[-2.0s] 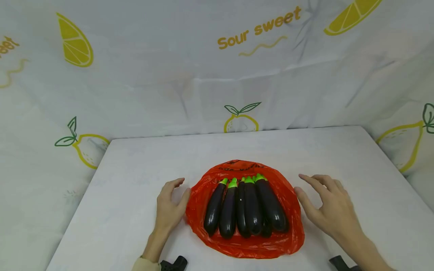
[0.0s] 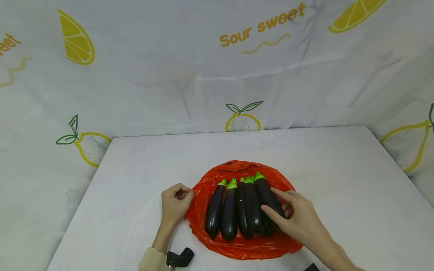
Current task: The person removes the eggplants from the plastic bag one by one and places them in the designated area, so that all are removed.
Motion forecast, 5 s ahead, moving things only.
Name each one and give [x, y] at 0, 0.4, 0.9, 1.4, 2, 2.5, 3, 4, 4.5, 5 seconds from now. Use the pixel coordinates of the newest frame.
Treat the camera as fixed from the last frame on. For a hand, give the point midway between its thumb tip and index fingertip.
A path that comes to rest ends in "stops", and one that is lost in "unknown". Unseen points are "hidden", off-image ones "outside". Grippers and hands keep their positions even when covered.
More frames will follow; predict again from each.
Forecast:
dark purple eggplant with green stem: [269, 200] [270, 200] [275, 199] [294, 182] [304, 175] stops
right hand: [271, 200] [272, 200] [278, 198] [299, 184] [311, 175] [312, 176] [312, 178] [315, 177] [308, 176] [288, 185]

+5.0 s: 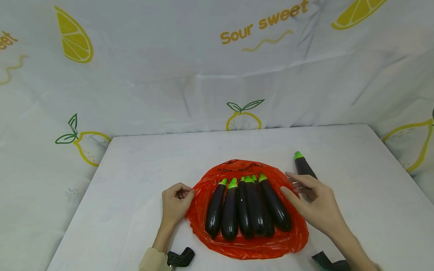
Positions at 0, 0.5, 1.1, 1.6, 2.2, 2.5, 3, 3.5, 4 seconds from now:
dark purple eggplant with green stem: [255, 205] [255, 205] [254, 204] [252, 202] [252, 200] [260, 195] [282, 182] [302, 172] [316, 168]
right hand: [290, 185] [267, 199] [259, 205] [257, 205] [257, 203] [265, 197] [287, 185] [309, 175] [322, 172]

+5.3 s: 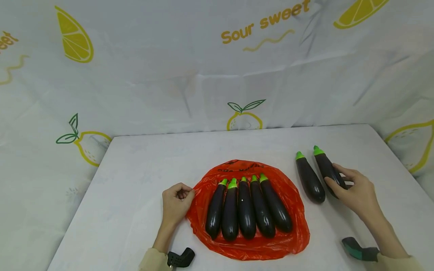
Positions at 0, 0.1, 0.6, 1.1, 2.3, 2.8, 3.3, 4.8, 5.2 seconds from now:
right hand: [336, 174] [336, 174] [332, 175] [332, 176] [323, 173] [306, 184] [291, 192] [278, 204] [277, 206]

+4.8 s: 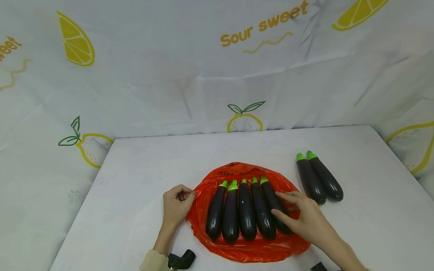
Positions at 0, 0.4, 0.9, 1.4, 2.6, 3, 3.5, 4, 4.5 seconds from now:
dark purple eggplant with green stem: [275, 204] [275, 204] [275, 204] [275, 203] [275, 203] [280, 200] [294, 190] [308, 180] [323, 172]
right hand: [278, 206] [277, 207] [278, 206] [279, 205] [279, 208] [284, 203] [298, 193] [316, 183] [332, 174]

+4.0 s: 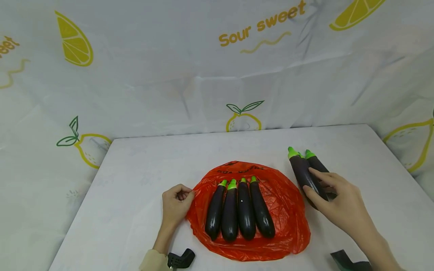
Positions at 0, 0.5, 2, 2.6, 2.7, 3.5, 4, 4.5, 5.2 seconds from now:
dark purple eggplant with green stem: [307, 178] [322, 170] [338, 166] [337, 169] stops
right hand: [314, 182] [330, 172] [347, 167] [345, 172] [345, 172] [345, 171] [341, 168] [327, 172] [304, 182]

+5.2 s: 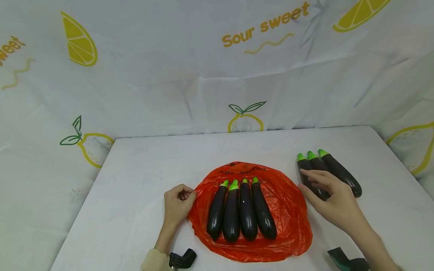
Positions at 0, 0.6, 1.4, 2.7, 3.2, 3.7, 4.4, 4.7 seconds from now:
right hand: [307, 183] [290, 190] [269, 203] [264, 210] [265, 209] stops

